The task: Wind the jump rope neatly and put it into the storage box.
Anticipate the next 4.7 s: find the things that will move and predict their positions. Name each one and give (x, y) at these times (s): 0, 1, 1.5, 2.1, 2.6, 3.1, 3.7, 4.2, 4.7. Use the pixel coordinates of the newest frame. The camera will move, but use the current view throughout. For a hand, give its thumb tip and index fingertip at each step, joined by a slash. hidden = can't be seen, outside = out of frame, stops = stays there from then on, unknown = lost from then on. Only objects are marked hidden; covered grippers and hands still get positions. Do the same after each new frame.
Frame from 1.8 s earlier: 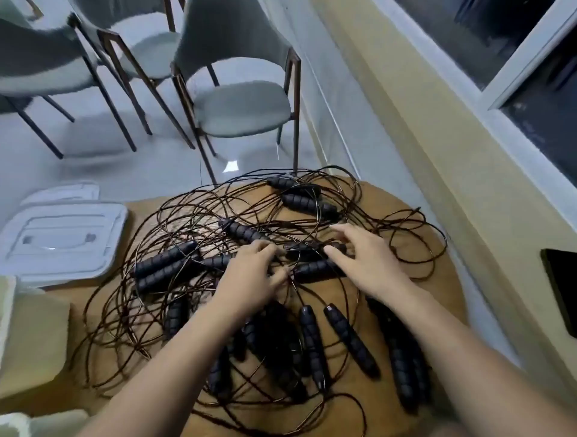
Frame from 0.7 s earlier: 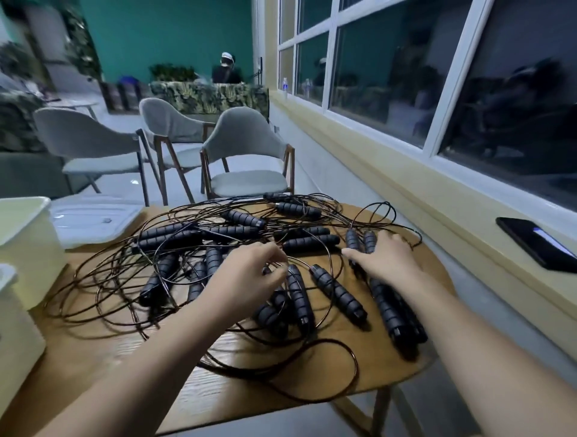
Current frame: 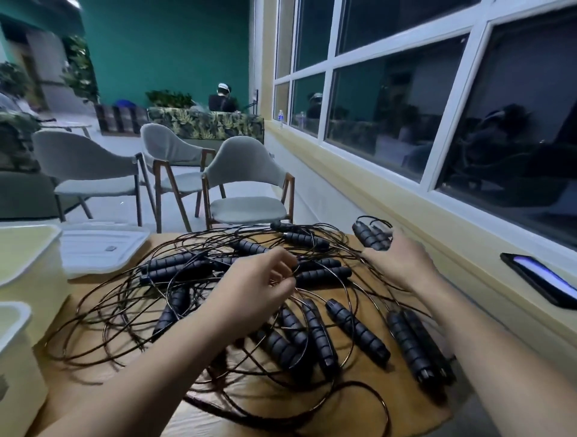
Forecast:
black jump rope with foam handles: (377, 241) (372, 259) (362, 260) (353, 272) (362, 264) (350, 290) (363, 319) (373, 255) (373, 258)
left hand: (295, 277)/(299, 263) (309, 185)/(322, 233) (313, 238)/(328, 236) (339, 280)/(332, 283) (338, 291)/(318, 305) (338, 296)/(329, 288) (339, 270)/(333, 300) (337, 282)/(331, 288) (343, 294)/(328, 301)
right hand: (362, 251)/(380, 239) (386, 256)/(334, 244) (378, 248)/(329, 240) (352, 280)/(344, 265) (364, 265)/(353, 238) (342, 310)/(338, 270) (386, 351)/(328, 301) (368, 259)/(368, 243) (363, 259)/(371, 236)

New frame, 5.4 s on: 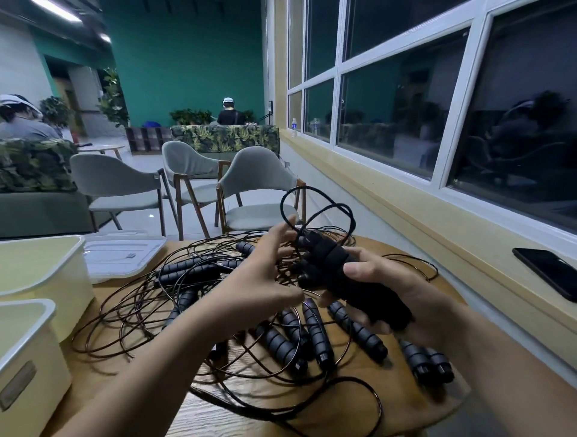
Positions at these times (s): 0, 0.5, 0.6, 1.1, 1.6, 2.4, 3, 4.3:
black jump rope with foam handles: (347, 278) (343, 300) (345, 302) (350, 303) (328, 277) (350, 272) (347, 316) (352, 271)
left hand: (304, 289)/(305, 216) (296, 251)/(310, 250) (297, 250)/(308, 259) (281, 227)/(287, 274) (297, 277)/(307, 276) (339, 292)/(328, 300) (338, 327)/(314, 305) (323, 287)/(313, 284)
right hand: (346, 272)/(327, 253) (331, 289)/(314, 287) (339, 299)/(320, 298) (357, 298)/(312, 300) (324, 291)/(313, 268) (339, 287)/(337, 253) (342, 345)/(317, 304) (341, 285)/(338, 247)

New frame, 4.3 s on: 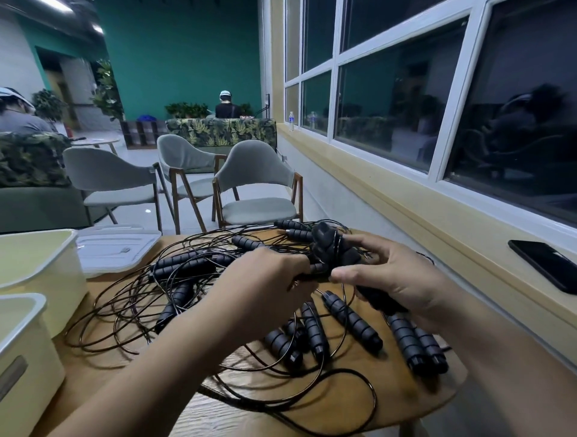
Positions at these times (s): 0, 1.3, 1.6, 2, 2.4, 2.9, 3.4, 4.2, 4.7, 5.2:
black jump rope with foam handles: (347, 263) (351, 258) (358, 243) (327, 289) (309, 328) (356, 251) (350, 237) (320, 345) (327, 293) (345, 236)
left hand: (317, 279)/(308, 277) (313, 263)/(306, 289) (326, 280)/(305, 291) (322, 270)/(294, 275) (311, 258)/(282, 274) (303, 249)/(306, 290) (318, 270)/(307, 282) (333, 283)/(303, 273) (291, 250)/(297, 266) (318, 268)/(303, 276)
right hand: (336, 277)/(333, 239) (349, 260)/(331, 250) (346, 254)/(360, 237) (311, 311)/(311, 278) (318, 339)/(296, 326) (374, 237)/(329, 251) (356, 239)/(356, 236) (331, 340)/(320, 335) (347, 282)/(313, 298) (354, 236)/(357, 237)

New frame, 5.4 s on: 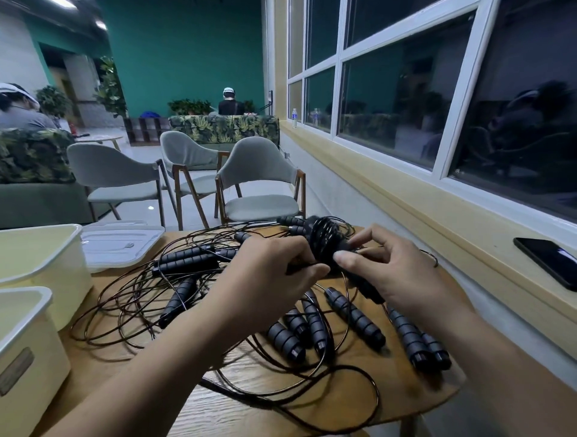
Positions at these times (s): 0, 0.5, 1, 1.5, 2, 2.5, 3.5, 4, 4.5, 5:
black jump rope with foam handles: (338, 252) (317, 323) (354, 254) (343, 244) (320, 256) (324, 316) (348, 244) (336, 234) (316, 240) (269, 232)
left hand: (326, 267)/(308, 274) (330, 285)/(297, 271) (304, 251)/(299, 276) (322, 269)/(307, 283) (331, 286)/(316, 282) (329, 308)/(314, 285) (329, 276)/(323, 301) (323, 266)/(325, 291) (301, 261)/(306, 274) (278, 223)/(286, 239)
right hand: (337, 254)/(346, 250) (331, 319)/(331, 313) (373, 245)/(334, 271) (350, 236)/(353, 248) (324, 264)/(329, 261) (325, 290)/(329, 310) (373, 236)/(349, 254) (345, 245)/(357, 237) (310, 273)/(327, 215) (275, 276)/(292, 210)

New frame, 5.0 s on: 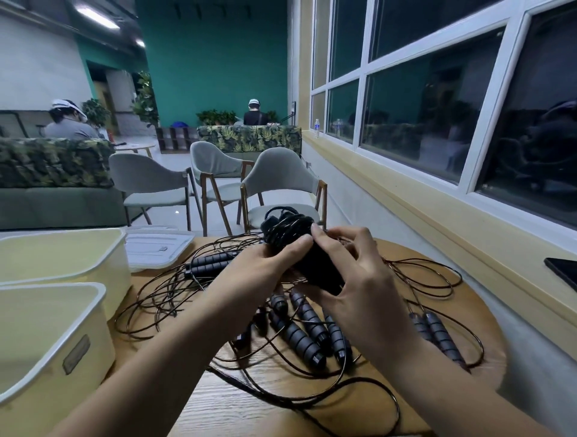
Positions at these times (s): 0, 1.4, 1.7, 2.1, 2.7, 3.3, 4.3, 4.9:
black jump rope with foam handles: (300, 245) (21, 361) (44, 372) (49, 372) (31, 367) hidden hidden hidden
black jump rope with foam handles: (438, 338) (438, 338) (438, 338) (438, 338) (438, 338) (438, 338) (452, 292) (439, 285)
left hand: (307, 237)/(313, 251) (37, 336)/(33, 358) (60, 353)/(56, 371) (62, 359)/(62, 360) (99, 269)/(89, 270) (316, 285)/(308, 290) (360, 293)/(373, 279) (371, 268)/(371, 276)
right hand: (303, 285)/(320, 225) (21, 359)/(80, 281) (20, 359)/(78, 282) (19, 355)/(76, 283) (129, 307)/(146, 265) (336, 304)/(336, 287) (423, 322)/(422, 290) (408, 319)/(396, 268)

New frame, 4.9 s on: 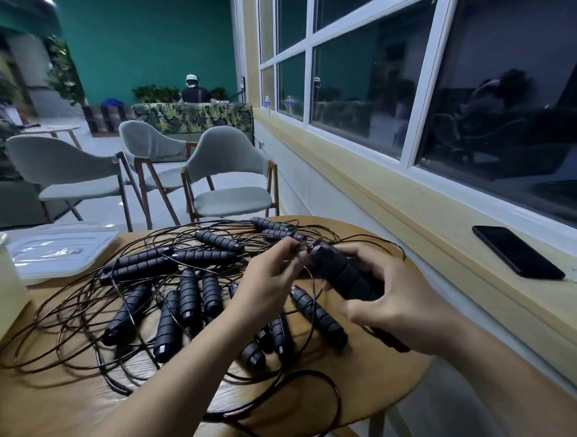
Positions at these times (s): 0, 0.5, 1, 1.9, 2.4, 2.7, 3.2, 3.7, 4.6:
black jump rope with foam handles: (352, 284) (378, 251) (339, 244) (365, 236) (352, 244) (336, 244) (367, 223) (329, 242) (325, 240)
left hand: (305, 255)/(305, 263) (301, 228)/(307, 238) (326, 215)/(329, 217) (303, 256)/(297, 261) (313, 241)/(314, 246) (303, 261)/(304, 268) (293, 246)/(286, 252) (296, 251)/(302, 254) (294, 244)/(302, 234)
right hand: (340, 310)/(326, 255) (353, 259)/(353, 243) (316, 237)/(305, 231) (339, 233)/(345, 228) (327, 243)/(337, 228) (312, 238)/(319, 237) (341, 214)/(346, 214) (308, 231)/(308, 235) (306, 228)/(302, 232)

